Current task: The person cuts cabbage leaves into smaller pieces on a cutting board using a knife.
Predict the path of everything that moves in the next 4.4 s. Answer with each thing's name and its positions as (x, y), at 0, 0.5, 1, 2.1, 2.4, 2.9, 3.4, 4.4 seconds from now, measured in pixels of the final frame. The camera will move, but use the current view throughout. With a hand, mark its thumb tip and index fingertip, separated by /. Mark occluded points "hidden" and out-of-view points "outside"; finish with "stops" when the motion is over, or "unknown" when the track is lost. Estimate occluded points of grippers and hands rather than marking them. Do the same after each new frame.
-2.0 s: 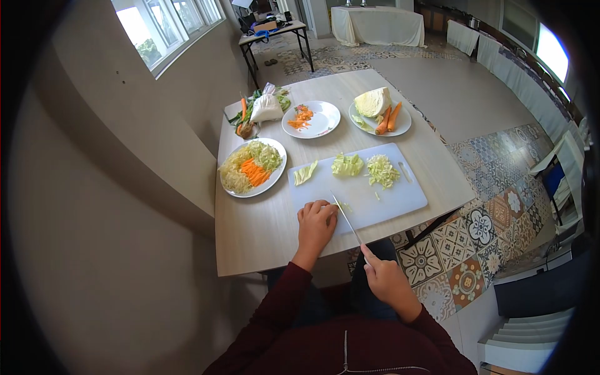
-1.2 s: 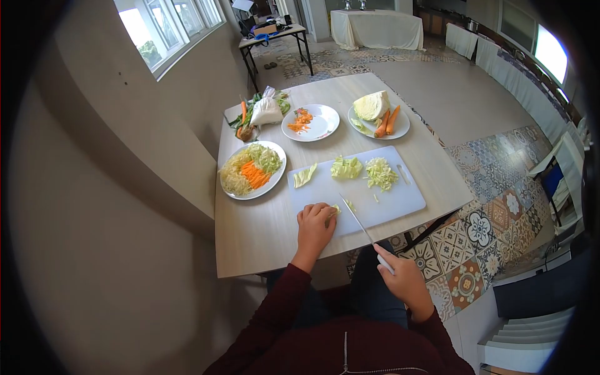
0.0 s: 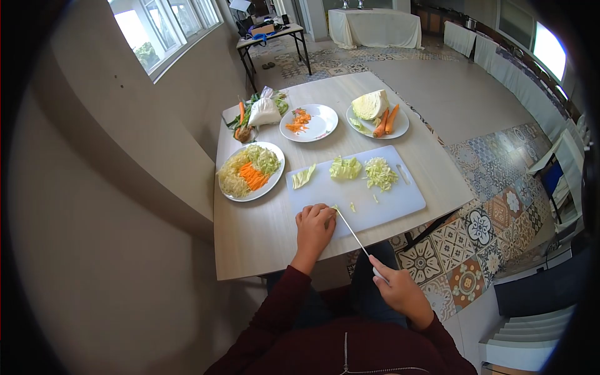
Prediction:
kitchen knife with white handle: (362, 247) (349, 231) (359, 247) (369, 229) (366, 231) (359, 241) (361, 248) (358, 229)
right hand: (376, 278)/(371, 255) (361, 263)/(359, 242) (373, 279)/(368, 256) (380, 265)/(379, 243) (379, 266)/(377, 244) (371, 274)/(369, 251) (373, 278)/(370, 256) (373, 262)/(367, 241)

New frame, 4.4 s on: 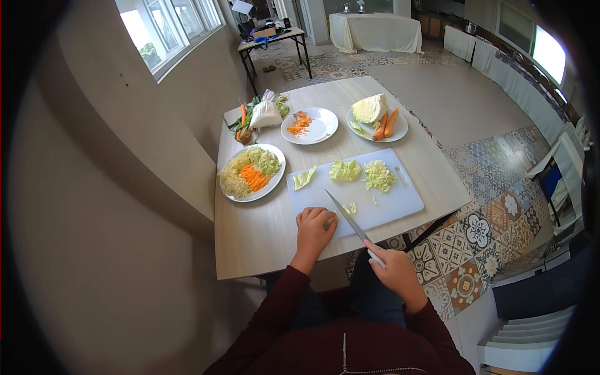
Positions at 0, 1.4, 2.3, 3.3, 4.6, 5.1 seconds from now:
kitchen knife with white handle: (357, 230) (401, 219) (389, 229) (388, 233) (364, 241) (367, 242)
small bunch of cabbage slivers: (352, 208) (379, 189) hidden hidden hidden hidden
left hand: (334, 221)/(333, 216) (332, 222)/(332, 212) (328, 201)/(325, 202) (327, 215)/(326, 202) (334, 221)/(338, 212) (334, 220)/(339, 212)
right hand: (371, 261)/(366, 241) (415, 248)/(413, 232) (402, 263)/(401, 243) (400, 267)/(400, 246) (378, 272)/(375, 251) (381, 274)/(378, 253)

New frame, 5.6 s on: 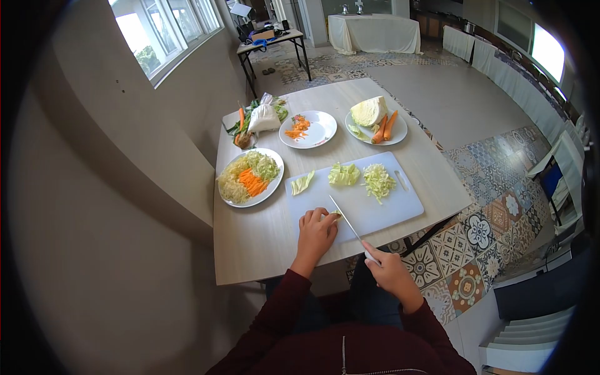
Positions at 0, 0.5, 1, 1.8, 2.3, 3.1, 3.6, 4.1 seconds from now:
kitchen knife with white handle: (355, 233) (364, 248) (365, 239) (360, 236) (358, 237) (374, 238) (362, 243) (362, 246)
right hand: (368, 263)/(365, 244) (379, 281)/(375, 259) (378, 270)/(375, 249) (373, 267)/(367, 248) (376, 270)/(368, 251) (385, 269)/(383, 250) (376, 274)/(372, 251) (373, 277)/(371, 257)

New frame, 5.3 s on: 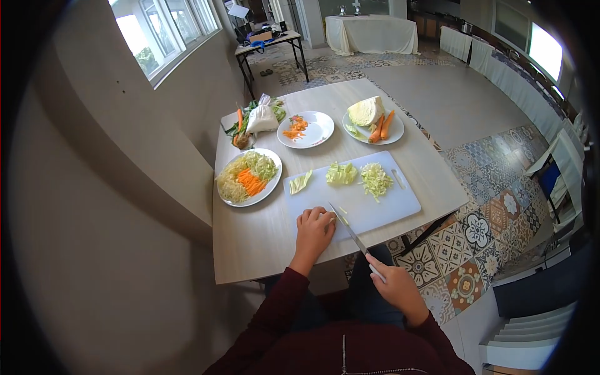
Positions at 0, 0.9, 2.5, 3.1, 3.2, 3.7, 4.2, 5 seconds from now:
kitchen knife with white handle: (359, 244) (360, 234) (351, 236) (355, 236) (356, 235) (362, 233) (370, 242) (394, 220)
right hand: (372, 275)/(369, 255) (371, 263)/(369, 242) (363, 262)/(359, 244) (370, 262)/(364, 243) (374, 261)/(367, 243) (376, 261)/(368, 243) (385, 270)/(380, 250) (408, 249)/(407, 230)

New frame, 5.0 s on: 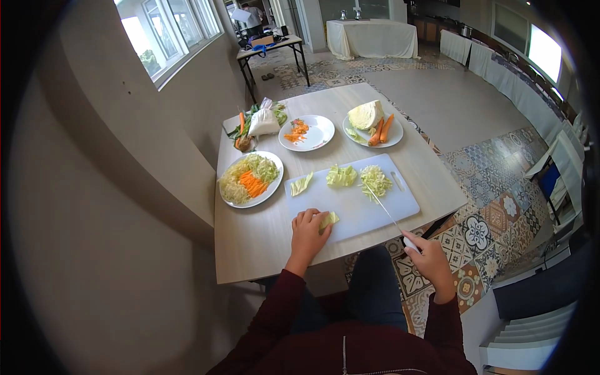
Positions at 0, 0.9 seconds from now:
kitchen knife with white handle: (393, 220) (376, 234)
right hand: (407, 249)/(405, 230) (391, 265)/(388, 246)

